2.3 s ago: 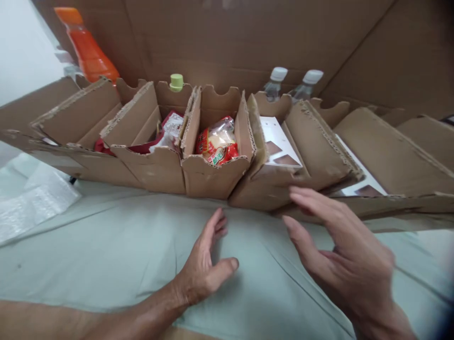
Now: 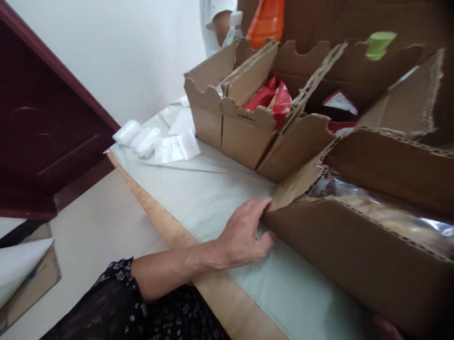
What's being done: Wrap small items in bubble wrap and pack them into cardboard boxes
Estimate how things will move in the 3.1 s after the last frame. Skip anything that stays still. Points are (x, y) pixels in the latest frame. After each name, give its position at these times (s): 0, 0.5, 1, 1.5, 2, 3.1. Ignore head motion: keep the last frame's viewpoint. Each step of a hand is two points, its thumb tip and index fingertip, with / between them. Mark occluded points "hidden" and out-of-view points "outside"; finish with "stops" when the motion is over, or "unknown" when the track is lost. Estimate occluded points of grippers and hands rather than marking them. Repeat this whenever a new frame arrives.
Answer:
cardboard box with red snack bag: (369, 227) (392, 236) (416, 246) (443, 257) stops
clear bubble wrap sheet: (176, 148) (176, 148) (180, 147) (184, 144) (174, 157) (271, 316)
left hand: (272, 235)/(277, 202) (182, 160)/(183, 155) (175, 151)/(177, 150) (181, 143)/(182, 140) (164, 153)/(167, 139) (224, 275)/(234, 257)

